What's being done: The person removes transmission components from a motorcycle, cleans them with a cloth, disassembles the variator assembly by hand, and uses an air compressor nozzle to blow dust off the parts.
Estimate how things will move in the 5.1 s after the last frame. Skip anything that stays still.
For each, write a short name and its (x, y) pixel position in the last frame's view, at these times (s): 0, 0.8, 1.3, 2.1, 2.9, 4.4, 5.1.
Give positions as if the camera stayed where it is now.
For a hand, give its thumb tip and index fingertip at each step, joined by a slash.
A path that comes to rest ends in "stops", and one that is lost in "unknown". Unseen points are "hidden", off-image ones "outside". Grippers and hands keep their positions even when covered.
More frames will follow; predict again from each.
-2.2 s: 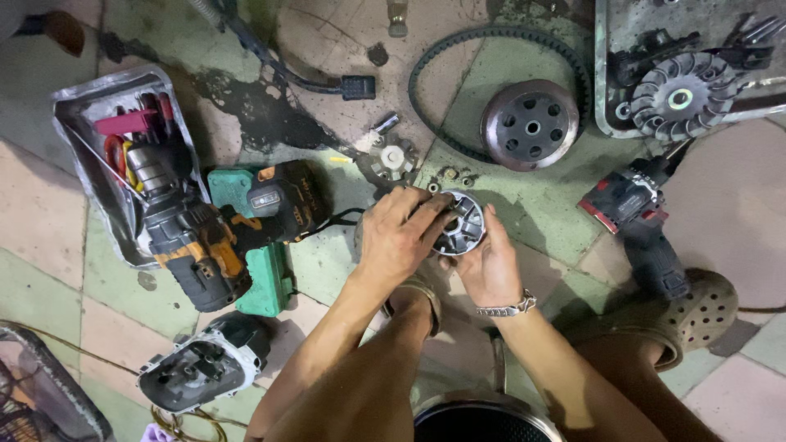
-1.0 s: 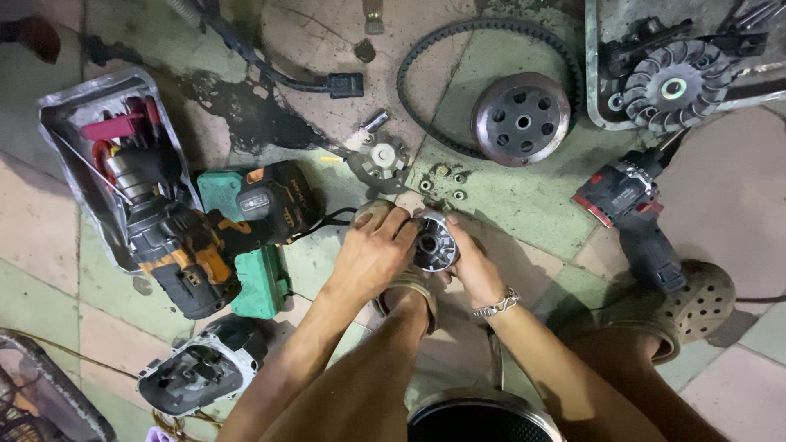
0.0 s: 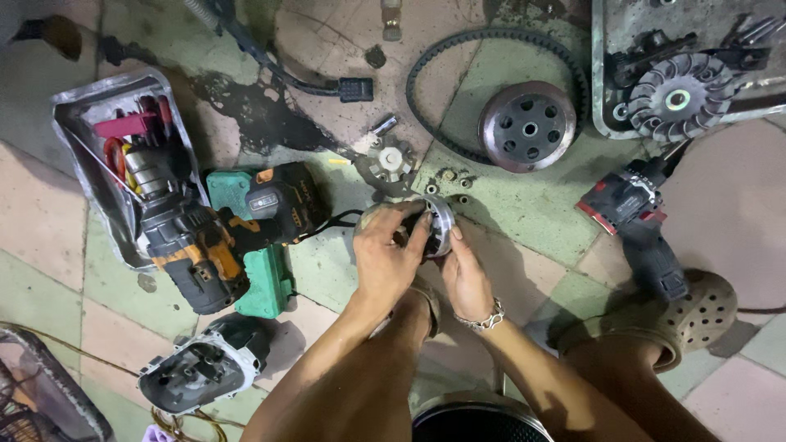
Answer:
silver variator pulley: (429, 227) (436, 229) (442, 230) (486, 211) (458, 211) (466, 215) (462, 224)
small roller weight: hidden hidden hidden (485, 193) hidden (463, 194) hidden
small roller weight: (432, 189) (432, 189) (432, 189) hidden hidden (474, 212) (476, 224)
left hand: (424, 218)/(418, 203) (427, 227)/(424, 210) (427, 232)/(432, 217) (440, 215)/(433, 195) (462, 212)/(462, 198) (462, 228)/(461, 206) (466, 241)/(472, 221)
right hand: (457, 235)/(438, 223) (465, 229)/(444, 215) (474, 218)/(443, 214) (526, 203)/(487, 198) (494, 209)/(469, 200) (503, 209)/(480, 203) (493, 205)/(463, 213)

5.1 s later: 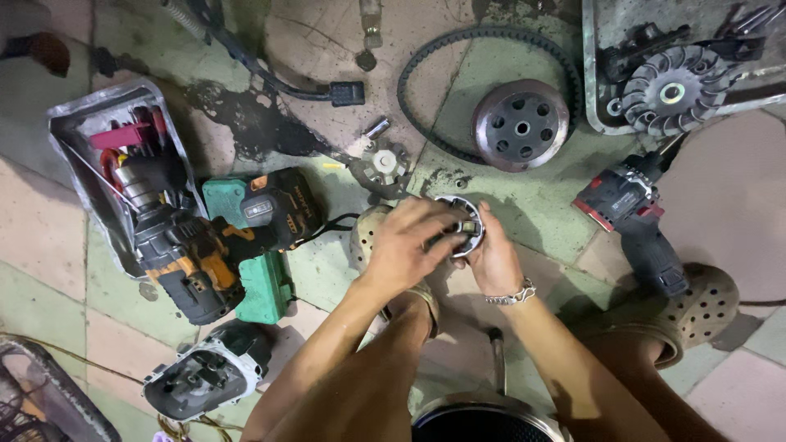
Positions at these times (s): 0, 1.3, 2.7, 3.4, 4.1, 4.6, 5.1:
silver variator pulley: (456, 226) (481, 235) (472, 223) (498, 216) (482, 222) (477, 225) (470, 233)
small roller weight: hidden (488, 219) hidden (515, 209) (496, 215) hidden hidden
small roller weight: hidden (467, 224) hidden (504, 199) (485, 205) hidden hidden
small roller weight: (467, 227) (463, 240) hidden (483, 205) (465, 210) hidden hidden
small roller weight: (441, 176) (442, 177) (454, 211) (478, 219) (464, 226) hidden hidden
small roller weight: (462, 183) (462, 183) hidden (448, 216) (447, 218) (460, 226) hidden
left hand: (458, 244)/(463, 224) (444, 183)/(438, 168) (457, 222)/(448, 202) (443, 228)/(442, 207) (442, 219)/(445, 212) (457, 234)/(454, 221) (470, 255)/(481, 236)
right hand: (485, 206)/(456, 215) (508, 212)/(490, 212) (502, 205)/(481, 204) (533, 195)/(504, 197) (513, 198)/(483, 204) (506, 201)/(477, 206) (491, 206)/(465, 216)

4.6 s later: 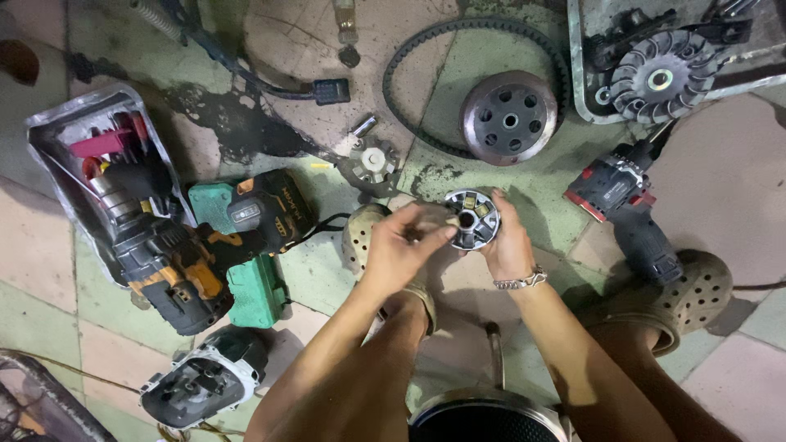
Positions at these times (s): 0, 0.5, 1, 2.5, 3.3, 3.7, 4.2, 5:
silver variator pulley: (469, 220) (462, 229) (460, 233) (484, 212) (478, 215) (477, 215) (473, 215) (445, 215)
small roller weight: (452, 196) (452, 196) (452, 196) (447, 211) (460, 222) (457, 220) (452, 213) hidden
left hand: (448, 231)/(446, 217) (462, 251)/(473, 232) (462, 253)/(472, 241) (435, 213)/(446, 204) (460, 233)/(458, 214) (454, 234)/(454, 214) (450, 226)/(445, 207) (424, 198)/(417, 191)
right hand: (497, 195)/(469, 201) (483, 200)/(457, 212) (480, 201)/(459, 209) (516, 191)/(501, 184) (506, 194)/(487, 191) (504, 191)/(480, 197) (501, 192)/(475, 195) (475, 198)/(455, 194)

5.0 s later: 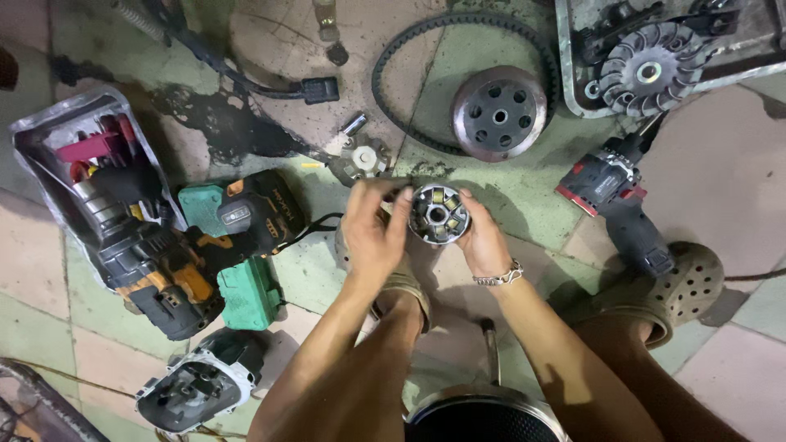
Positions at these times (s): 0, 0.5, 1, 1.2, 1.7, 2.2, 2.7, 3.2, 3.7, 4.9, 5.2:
silver variator pulley: (438, 214) (449, 225) (441, 233) stops
round clutch bell with holes: (500, 114) (500, 114) (497, 110) (510, 118) (552, 176) (533, 195) (509, 231) (525, 240) (508, 239) stops
clutch and driven pulley assembly: hidden hidden hidden hidden (503, 118) (503, 118) (503, 118) (503, 118) (493, 111) (514, 139) (520, 132)
black toothed drive belt: (464, 85) (464, 85) (464, 85) (464, 85) (464, 85) (464, 85) (464, 85) (464, 85) (463, 90) (394, 48) (394, 46)
left hand: (416, 197)/(409, 189) (433, 220)/(426, 203) (432, 219)/(422, 199) (430, 220)/(423, 200) (432, 223)/(427, 201) (427, 233)/(431, 210) (420, 232)/(425, 211) (434, 222)/(423, 198) (436, 180)/(433, 146) (387, 132)/(375, 119) (388, 133)/(378, 119)
right hand: (469, 196)/(449, 192) (464, 197)/(451, 209) (460, 153)/(524, 62) (473, 150)/(540, 74) (633, 176)/(543, 137) (594, 184)/(508, 166) (473, 248)/(514, 199) (483, 251)/(530, 202) (474, 154)/(497, 71) (563, 120)/(526, 112) (565, 111)/(540, 115)

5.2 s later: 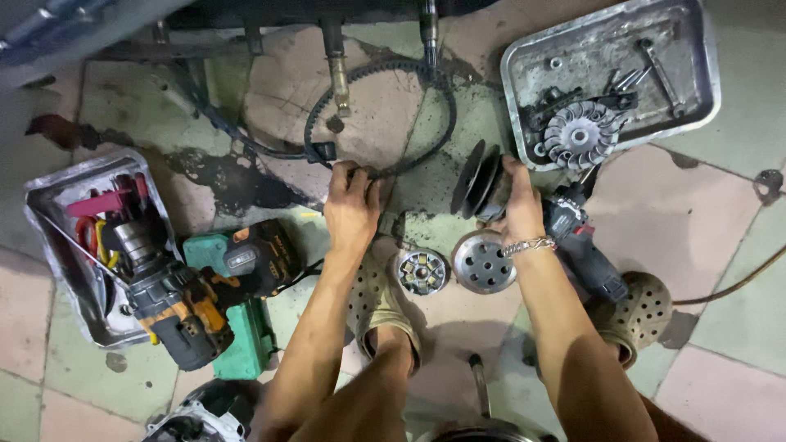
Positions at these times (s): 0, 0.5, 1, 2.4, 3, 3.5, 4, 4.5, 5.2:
clutch and driven pulley assembly: (483, 182) (473, 186) (467, 185) (467, 185) (467, 185) (467, 183) (446, 201) (436, 217) (446, 227)
black toothed drive belt: (381, 119) (382, 119) (420, 177) (422, 239) (412, 217) (389, 95) stops
left hand: (378, 184)/(369, 173) (375, 184)/(369, 171) (368, 243)/(349, 225) (377, 256)/(394, 274) (366, 232)/(375, 236) (352, 146)/(354, 140) (427, 233)/(418, 217) (424, 256)/(410, 227) (415, 226)/(413, 208)
right hand: (515, 164)/(497, 169) (438, 202)/(472, 148) (468, 168)/(512, 130) (464, 245)/(453, 258) (457, 224)/(446, 231) (443, 209)/(495, 151) (440, 218)/(465, 180) (459, 229)/(448, 192) (474, 190)/(457, 195)

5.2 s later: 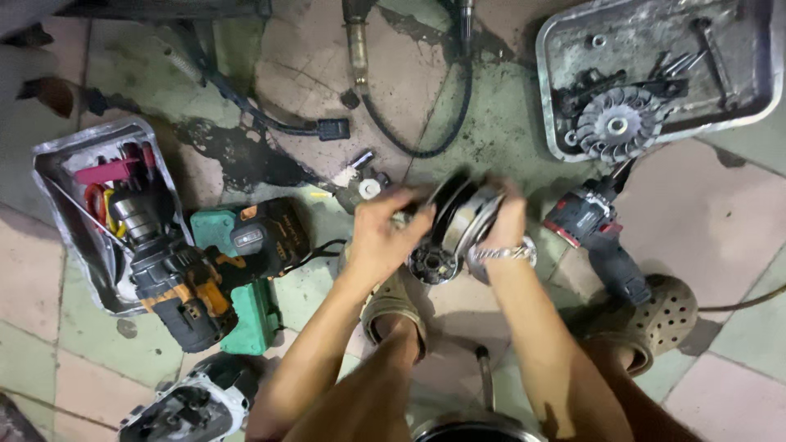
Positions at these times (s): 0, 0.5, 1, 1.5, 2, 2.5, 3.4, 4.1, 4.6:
clutch and driven pulley assembly: (464, 215) (466, 159) (481, 189) (495, 171) (498, 173) (496, 184) (496, 184) hidden hidden
left hand: (432, 213)/(432, 195) (420, 129)/(426, 142) (459, 166)/(449, 182) (459, 173)/(463, 170) (437, 213)/(436, 199) (413, 285)/(408, 271) (310, 391)/(305, 368) (224, 392)/(226, 377) outside
right hand: (497, 175)/(478, 180) (522, 122)/(514, 135) (522, 184)/(506, 175) (512, 112)/(526, 140) (480, 171)/(511, 151) (456, 263)/(520, 228) (390, 312)/(384, 285) (198, 352)/(190, 333) outside

